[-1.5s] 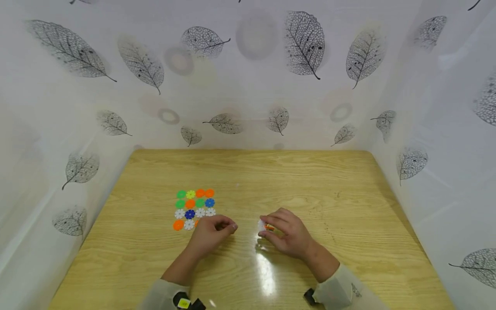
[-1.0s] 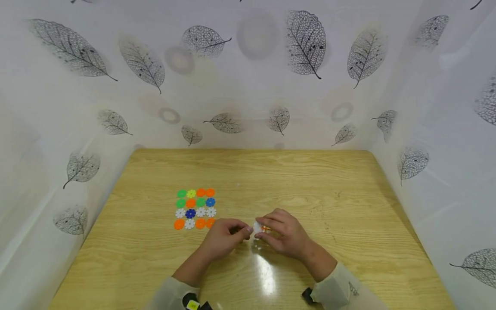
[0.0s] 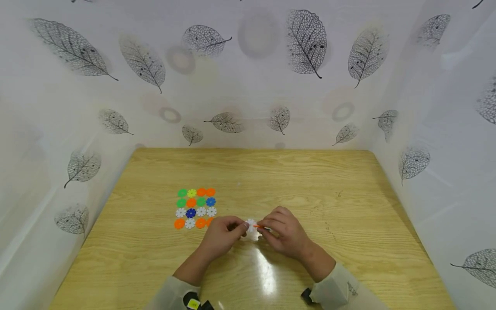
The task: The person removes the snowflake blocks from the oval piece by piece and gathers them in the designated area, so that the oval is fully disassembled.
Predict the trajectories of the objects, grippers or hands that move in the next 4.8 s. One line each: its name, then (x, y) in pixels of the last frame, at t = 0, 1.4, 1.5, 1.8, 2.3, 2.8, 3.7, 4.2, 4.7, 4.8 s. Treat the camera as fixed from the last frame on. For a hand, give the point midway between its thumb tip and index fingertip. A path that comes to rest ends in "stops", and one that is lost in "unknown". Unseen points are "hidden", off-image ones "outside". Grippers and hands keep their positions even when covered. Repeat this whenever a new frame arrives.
white snowflake block: (251, 226) (231, 221) (211, 213) (201, 220) (200, 229) stops
orange snowflake block: (258, 226) (254, 226) (265, 221) (269, 218) (266, 221) stops
left hand: (248, 229) (226, 222) (212, 217) (198, 224) (196, 233) (195, 235) (195, 235) (194, 234) (197, 229) (198, 228)
right hand: (257, 228) (255, 228) (264, 223) (269, 221) (266, 224) stops

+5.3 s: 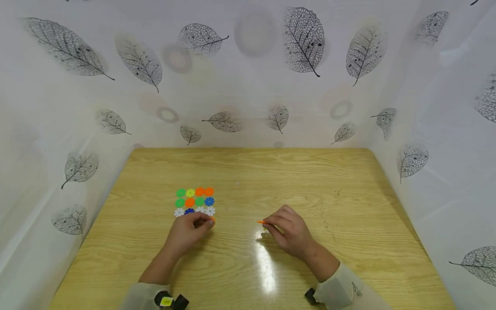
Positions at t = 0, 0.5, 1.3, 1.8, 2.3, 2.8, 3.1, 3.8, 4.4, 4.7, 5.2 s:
orange snowflake block: (262, 221) (261, 221) (257, 222) (258, 223) (251, 222) (249, 223) (249, 224) (231, 217) (223, 218) (218, 219) (207, 222)
yellow snowflake block: hidden hidden (259, 228) (261, 229) (259, 226) (258, 226) (259, 227) (267, 221) stops
blue snowflake block: hidden hidden hidden hidden (267, 228) (266, 227) (268, 228) (276, 223) stops
left hand: (212, 224) (230, 223) (253, 225) (252, 226) (248, 224) (246, 226) (246, 226) (227, 219) (218, 220) (213, 221) (205, 222)

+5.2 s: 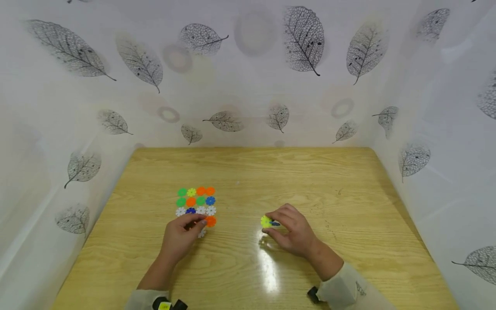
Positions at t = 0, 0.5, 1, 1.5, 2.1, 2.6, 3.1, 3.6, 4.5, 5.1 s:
orange snowflake block: (207, 221) (198, 223) (191, 229) (189, 233) stops
yellow snowflake block: (266, 222) (265, 223) (265, 223) (264, 223) (264, 223) (258, 225) (251, 227) (248, 228) (227, 217) (202, 227)
blue snowflake block: (275, 223) (275, 224) (275, 225) (274, 225) (273, 225) (267, 226) (261, 227) (258, 228) (259, 220) (247, 228)
left hand: (205, 221) (193, 223) (186, 226) (184, 231) (184, 229) (210, 224) (243, 232) (246, 231) (224, 221) (199, 228)
right hand: (264, 224) (264, 226) (264, 226) (262, 226) (262, 226) (256, 229) (250, 230) (246, 230) (257, 222) (246, 232)

